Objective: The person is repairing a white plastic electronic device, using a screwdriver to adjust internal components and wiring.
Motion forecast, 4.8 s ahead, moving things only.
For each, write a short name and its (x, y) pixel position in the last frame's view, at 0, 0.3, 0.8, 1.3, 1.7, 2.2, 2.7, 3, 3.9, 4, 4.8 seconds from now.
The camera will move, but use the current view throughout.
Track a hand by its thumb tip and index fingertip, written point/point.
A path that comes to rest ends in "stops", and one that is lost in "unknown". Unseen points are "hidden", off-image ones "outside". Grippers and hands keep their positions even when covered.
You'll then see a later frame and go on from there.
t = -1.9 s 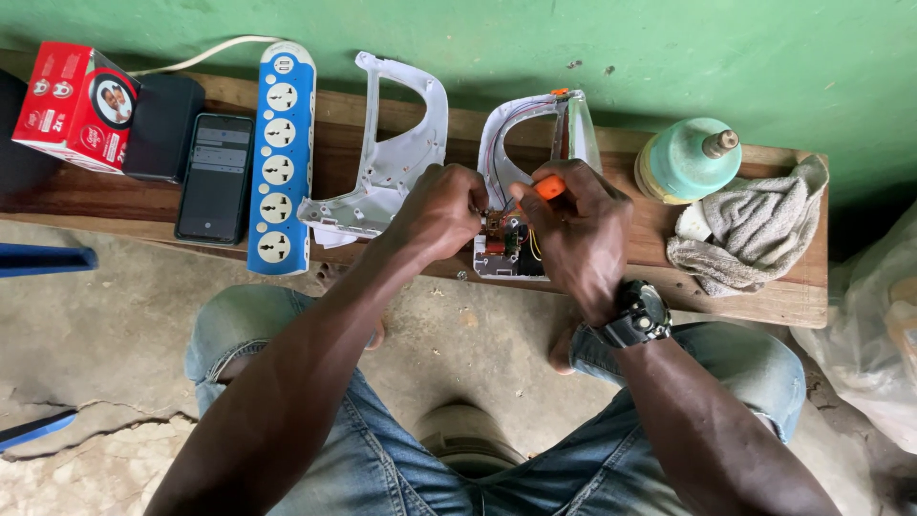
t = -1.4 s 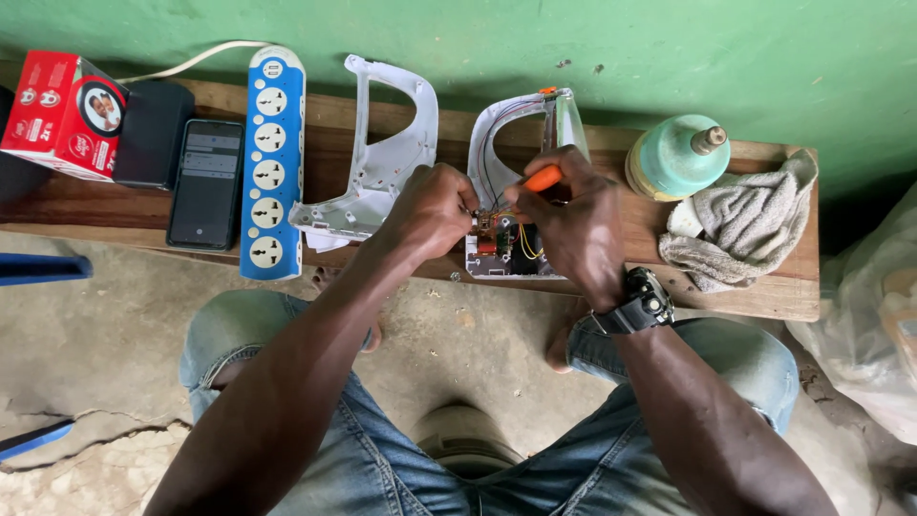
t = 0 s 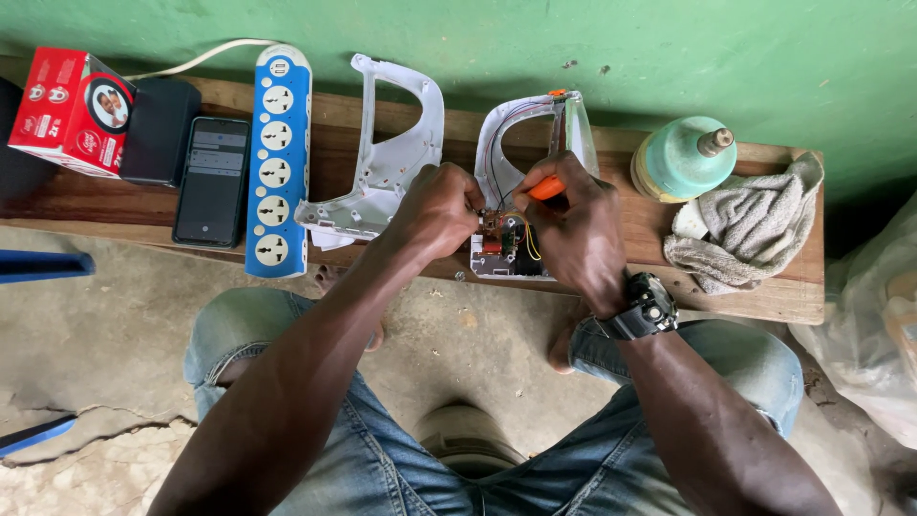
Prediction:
left hand: (467, 215)/(475, 211) (468, 214)/(476, 209) (486, 213)/(487, 209) (484, 216)/(484, 210) (468, 217)/(474, 210) stops

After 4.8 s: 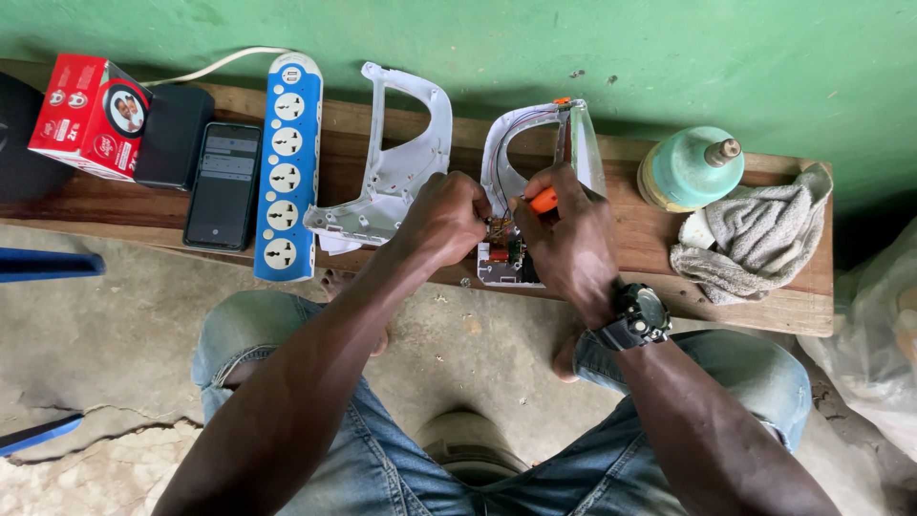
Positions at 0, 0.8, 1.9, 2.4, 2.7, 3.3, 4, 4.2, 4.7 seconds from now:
right hand: (516, 203)/(537, 188) (521, 197)/(541, 189) (517, 209)/(533, 198) stops

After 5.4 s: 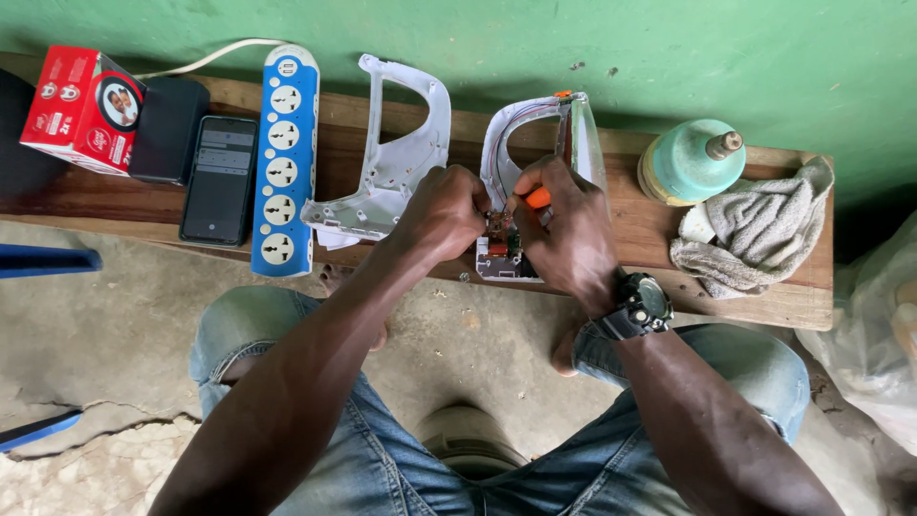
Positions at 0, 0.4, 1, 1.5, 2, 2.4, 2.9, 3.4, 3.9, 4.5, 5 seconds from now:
orange-handled screwdriver: (537, 198) (538, 195) (542, 193) (535, 194) (544, 187) (563, 197) (566, 198) (564, 198) (566, 191) (555, 200) (554, 196)
right hand: (517, 205)/(524, 190) (517, 199)/(525, 183) (519, 196)/(531, 179) (512, 200)/(521, 179) (511, 191)/(533, 169) (525, 196)/(555, 192) (530, 197)/(553, 197) (524, 206)/(548, 199) (541, 202)/(552, 187) (537, 208)/(543, 194) (537, 204)/(542, 193)

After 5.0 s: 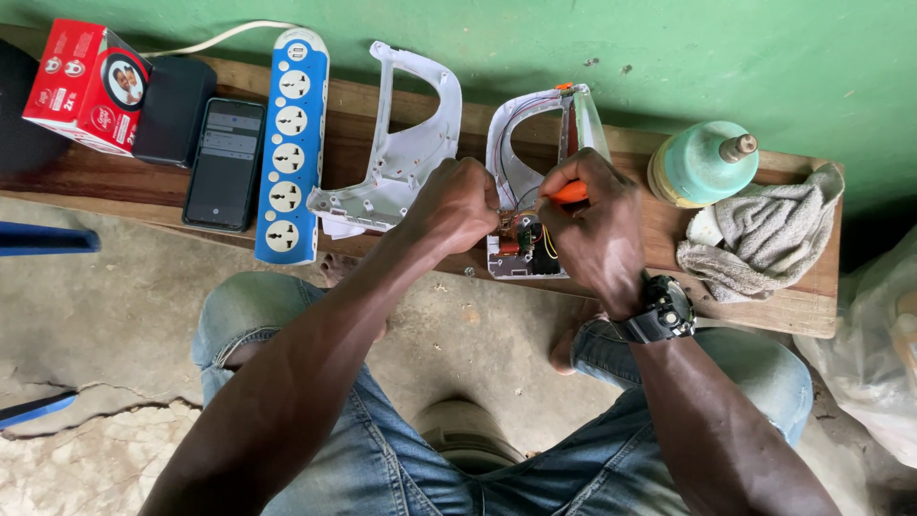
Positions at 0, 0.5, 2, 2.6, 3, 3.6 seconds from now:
right hand: (548, 199)/(554, 188) (547, 200)/(555, 188) (544, 197)/(557, 189) (542, 189)/(558, 186) (541, 182)/(560, 180) (523, 197)/(543, 176)

